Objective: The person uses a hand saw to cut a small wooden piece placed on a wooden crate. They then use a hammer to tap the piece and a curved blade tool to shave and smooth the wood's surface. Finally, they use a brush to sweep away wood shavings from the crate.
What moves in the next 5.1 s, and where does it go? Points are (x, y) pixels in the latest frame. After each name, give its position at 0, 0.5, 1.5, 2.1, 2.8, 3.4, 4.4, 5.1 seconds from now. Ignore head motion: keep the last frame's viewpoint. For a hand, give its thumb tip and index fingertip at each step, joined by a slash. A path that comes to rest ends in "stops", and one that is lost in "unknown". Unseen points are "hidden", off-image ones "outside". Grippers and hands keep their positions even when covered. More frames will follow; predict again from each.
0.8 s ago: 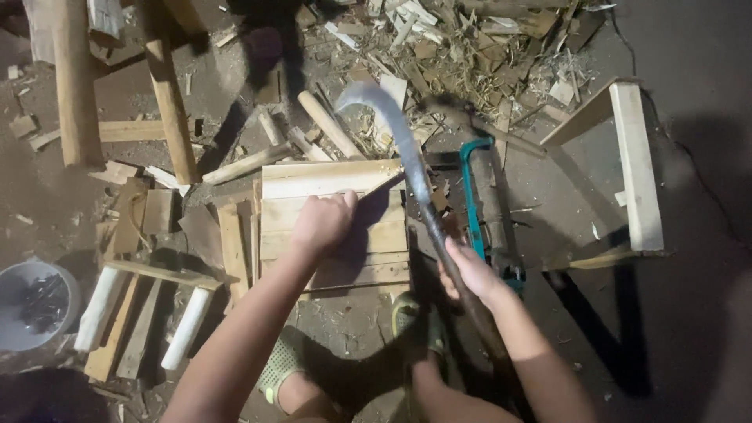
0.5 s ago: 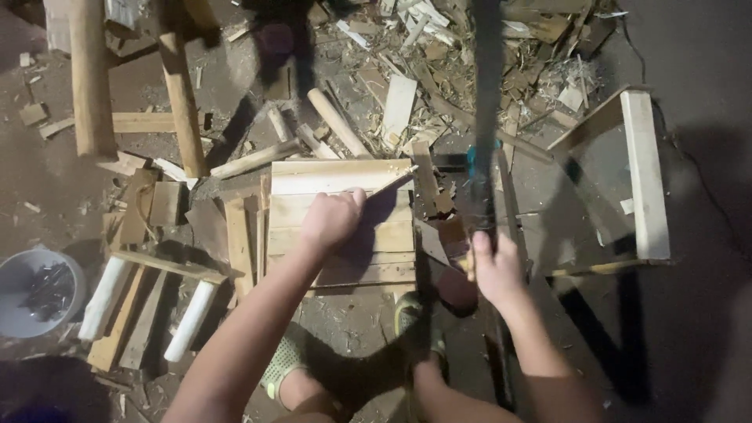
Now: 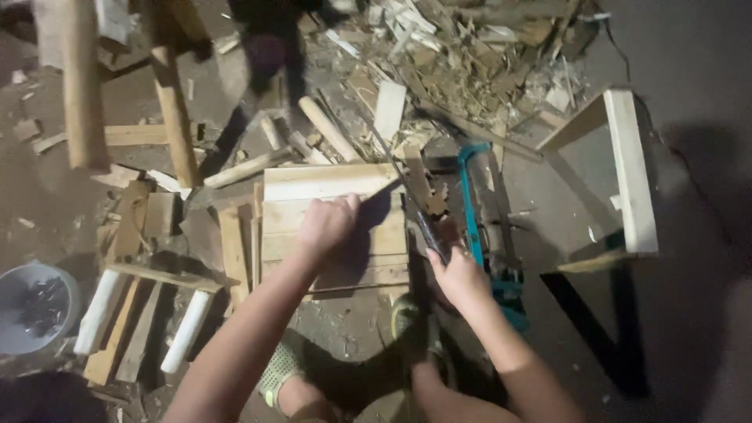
curved billhook with long dark handle: (425, 229) (448, 229) (499, 246) (490, 236) stops
small flat wooden slat: (369, 194) (369, 200) (377, 224) (370, 229) (326, 235) (263, 244) (253, 232) (238, 224)
paintbrush with yellow handle: (458, 261) (458, 261) (458, 261) (458, 261) (460, 249) (341, 194) (374, 171) (408, 212)
left hand: (345, 212)/(348, 207) (342, 224)/(342, 222) (357, 255)/(359, 221) (348, 254)/(339, 226) (297, 283)/(279, 259) (271, 278)/(253, 274) (258, 272)/(243, 267) (240, 267)/(225, 261)
right hand: (427, 254)/(449, 259) (444, 253)/(459, 246) (506, 287)/(526, 283) (459, 274)/(469, 264) (456, 266)/(465, 262) (359, 218)/(360, 185) (413, 136)/(415, 146) (461, 188)/(464, 196)

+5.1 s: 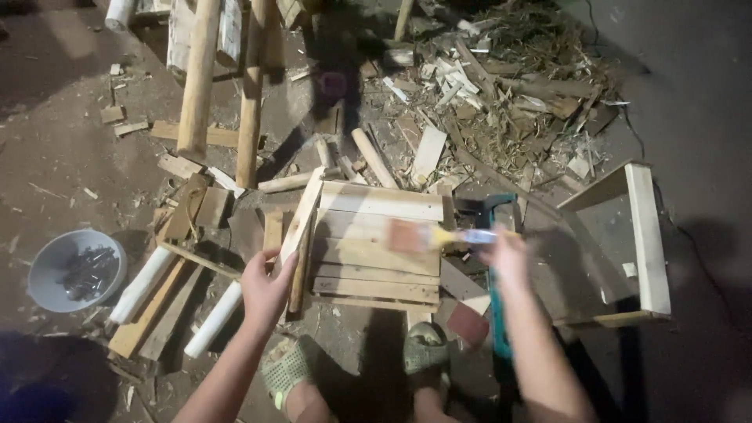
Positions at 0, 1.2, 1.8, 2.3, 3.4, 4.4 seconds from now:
small flat wooden slat: (301, 219) (294, 215) (295, 211) (300, 213) (287, 223) (378, 237)
paintbrush with yellow handle: (444, 236) (436, 213) (422, 200) (410, 201) (519, 286) (474, 287)
left hand: (296, 256)/(281, 250) (294, 249)/(278, 247) (294, 247)/(279, 246) (297, 248)/(282, 244) (282, 256)/(269, 250) (353, 264)/(341, 239)
right hand: (496, 222)/(496, 231) (490, 212)/(482, 222) (475, 199)/(462, 212) (459, 208)/(447, 222) (584, 276)/(570, 297) (489, 323)/(490, 321)

